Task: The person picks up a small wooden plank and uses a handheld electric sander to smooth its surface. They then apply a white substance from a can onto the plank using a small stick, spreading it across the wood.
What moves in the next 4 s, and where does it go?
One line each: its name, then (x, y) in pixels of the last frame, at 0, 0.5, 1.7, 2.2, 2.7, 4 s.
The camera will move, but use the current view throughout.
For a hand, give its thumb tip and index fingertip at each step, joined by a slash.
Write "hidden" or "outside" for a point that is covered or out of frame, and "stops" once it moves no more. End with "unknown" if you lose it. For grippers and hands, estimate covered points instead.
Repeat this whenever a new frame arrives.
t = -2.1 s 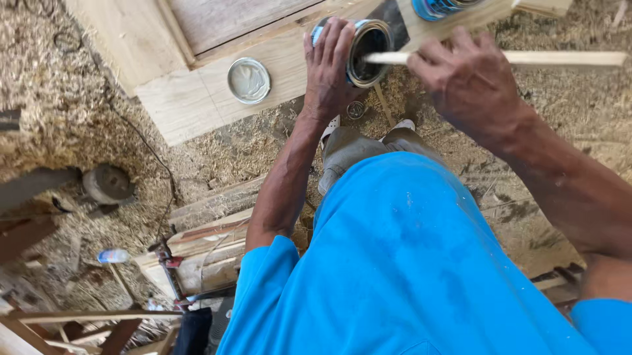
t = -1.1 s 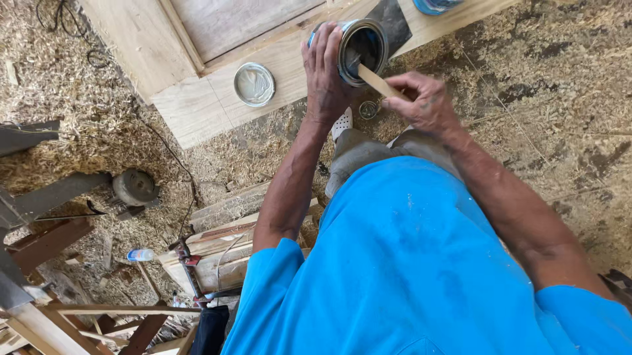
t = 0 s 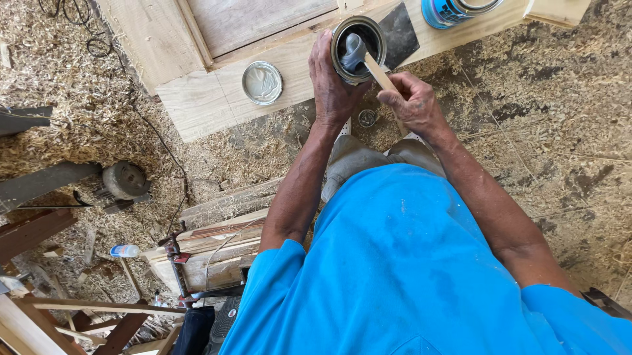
blue can of dark paste: (357, 49) (340, 54) (328, 62) hidden hidden hidden
flat wooden stick: (387, 86) (374, 83) (463, 55) hidden hidden hidden
left hand: (373, 77)/(329, 34) (370, 76)/(317, 36) (357, 86)/(308, 66) (385, 148)/(350, 149) (450, 193)/(416, 199) (394, 161)/(387, 167)
right hand: (383, 92)/(382, 84) (371, 97)/(379, 86) (471, 75)/(466, 56) unknown

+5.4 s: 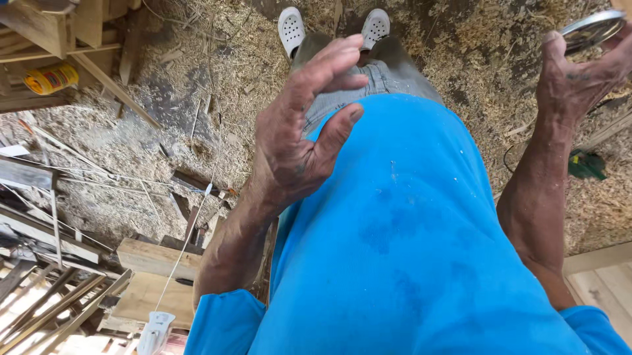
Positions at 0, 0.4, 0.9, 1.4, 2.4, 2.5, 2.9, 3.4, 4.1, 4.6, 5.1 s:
metal lid with dark underside: (591, 32) outside outside hidden hidden hidden hidden hidden hidden hidden hidden
left hand: (363, 112)/(351, 67) (401, 188)/(412, 125) (442, 148)/(440, 73) outside unknown
right hand: (559, 56)/(623, 29) (596, 37)/outside (590, 51)/outside outside outside (534, 0)/outside (508, 19)/outside (507, 19)/(547, 2) outside outside outside

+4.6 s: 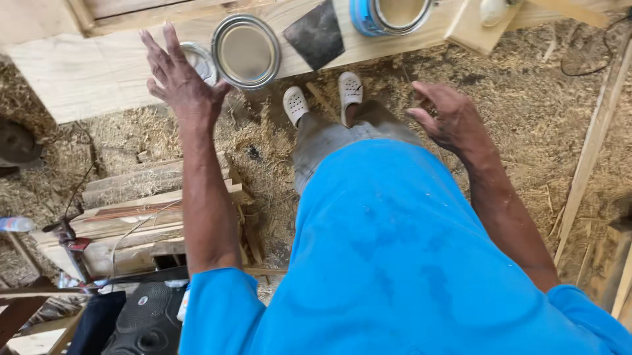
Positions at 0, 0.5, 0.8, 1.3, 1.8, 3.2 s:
blue can of dark paste: (246, 53) (246, 53) (246, 53) (246, 53) (246, 53) (232, 321)
blue can of cream paste: (390, 15) (390, 15) (390, 15) (390, 15) (390, 15) (195, 242)
metal lid coated with white paste: (196, 65) (198, 65) (418, 75) outside outside (190, 234)
metal lid with dark underside: (245, 51) (245, 51) (245, 51) (245, 51) (245, 51) (243, 326)
left hand: (231, 81)/(163, 27) (229, 78)/(141, 32) (434, 106)/(409, 7) (416, 82)/outside (321, 55)/(233, 13) (243, 299)/(255, 319)
right hand: (411, 115)/(417, 88) (399, 122)/(402, 90) (439, 111)/(404, 36) (391, 44)/outside (370, 34)/outside (214, 240)/(171, 241)

